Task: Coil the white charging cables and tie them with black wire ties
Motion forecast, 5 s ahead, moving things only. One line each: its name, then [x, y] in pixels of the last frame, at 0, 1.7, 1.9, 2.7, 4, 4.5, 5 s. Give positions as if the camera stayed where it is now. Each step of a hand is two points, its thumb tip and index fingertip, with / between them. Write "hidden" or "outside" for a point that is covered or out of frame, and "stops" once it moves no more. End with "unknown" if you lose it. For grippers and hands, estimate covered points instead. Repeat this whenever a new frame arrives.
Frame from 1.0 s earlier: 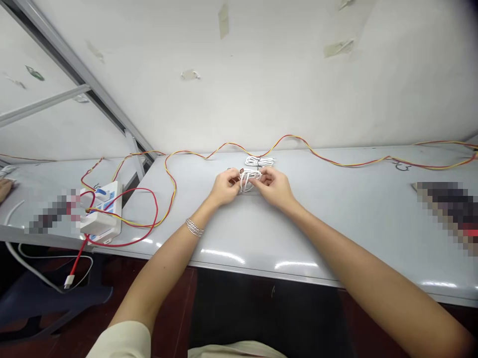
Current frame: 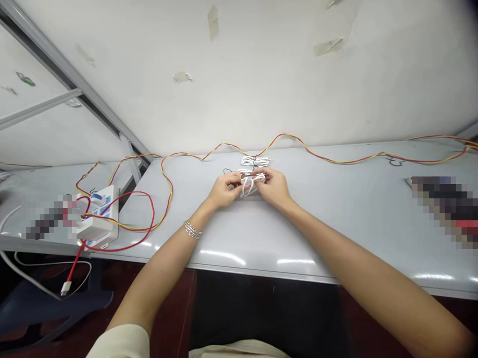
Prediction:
left hand: [249, 186]/[245, 190] [253, 192]/[251, 184] [253, 195]/[252, 184] [252, 196]/[252, 185] [246, 186]/[246, 193] [245, 185]/[248, 176] [246, 186]/[248, 173]
right hand: [255, 181]/[251, 177] [251, 177]/[250, 177] [249, 179]/[249, 179] [248, 179]/[248, 179] [244, 183]/[249, 187] [244, 182]/[247, 178] [245, 182]/[247, 193]

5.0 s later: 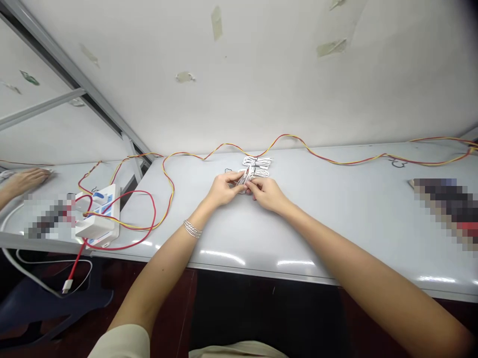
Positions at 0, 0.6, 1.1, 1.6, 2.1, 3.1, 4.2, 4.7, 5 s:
left hand: [248, 186]/[249, 174] [246, 185]/[247, 186] [241, 182]/[245, 182] [244, 183]/[247, 181] [245, 183]/[247, 187] [246, 182]/[244, 180] [247, 181]/[248, 182] [246, 181]/[249, 179] [246, 181]/[248, 178]
right hand: [246, 182]/[249, 194] [246, 183]/[245, 187] [246, 184]/[241, 187] [248, 183]/[250, 185] [247, 183]/[253, 183] [246, 183]/[248, 180] [248, 181]/[246, 181] [248, 180]/[244, 179] [248, 181]/[245, 184]

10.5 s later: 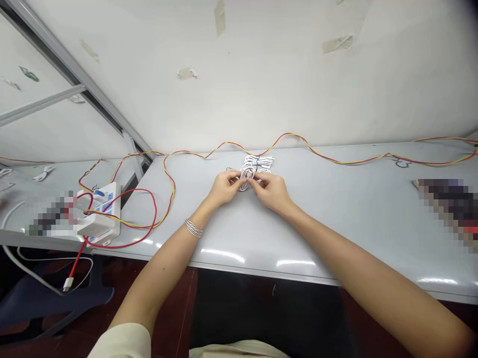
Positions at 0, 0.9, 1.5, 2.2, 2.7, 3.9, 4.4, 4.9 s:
left hand: [248, 179]/[249, 178] [249, 179]/[248, 183] [249, 183]/[250, 182] [247, 182]/[246, 184] [248, 185]/[243, 188] stops

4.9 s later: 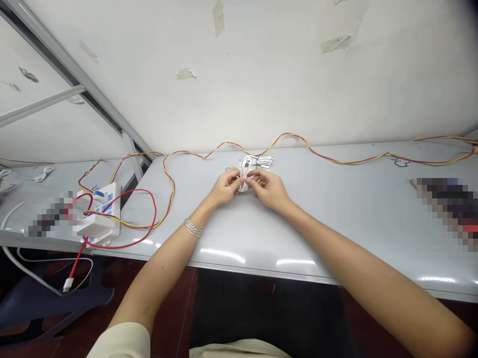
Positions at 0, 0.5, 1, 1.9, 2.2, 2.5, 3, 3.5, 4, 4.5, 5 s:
left hand: [248, 178]/[241, 185] [249, 180]/[240, 191] [248, 183]/[240, 194] [248, 180]/[237, 192] [249, 182]/[238, 193] [249, 185]/[240, 196] [248, 186]/[245, 189] [248, 182]/[240, 189] [248, 180]/[245, 187] [247, 179]/[248, 183] [248, 181]/[246, 189]
right hand: [246, 179]/[247, 178] [246, 181]/[249, 180] [245, 184]/[248, 181] [246, 184]/[246, 183] [246, 185]/[246, 182] [248, 187]/[248, 185] [249, 185]/[252, 184] [248, 182]/[248, 183] [245, 184]/[242, 183] [243, 182]/[247, 191] [243, 187]/[249, 194]

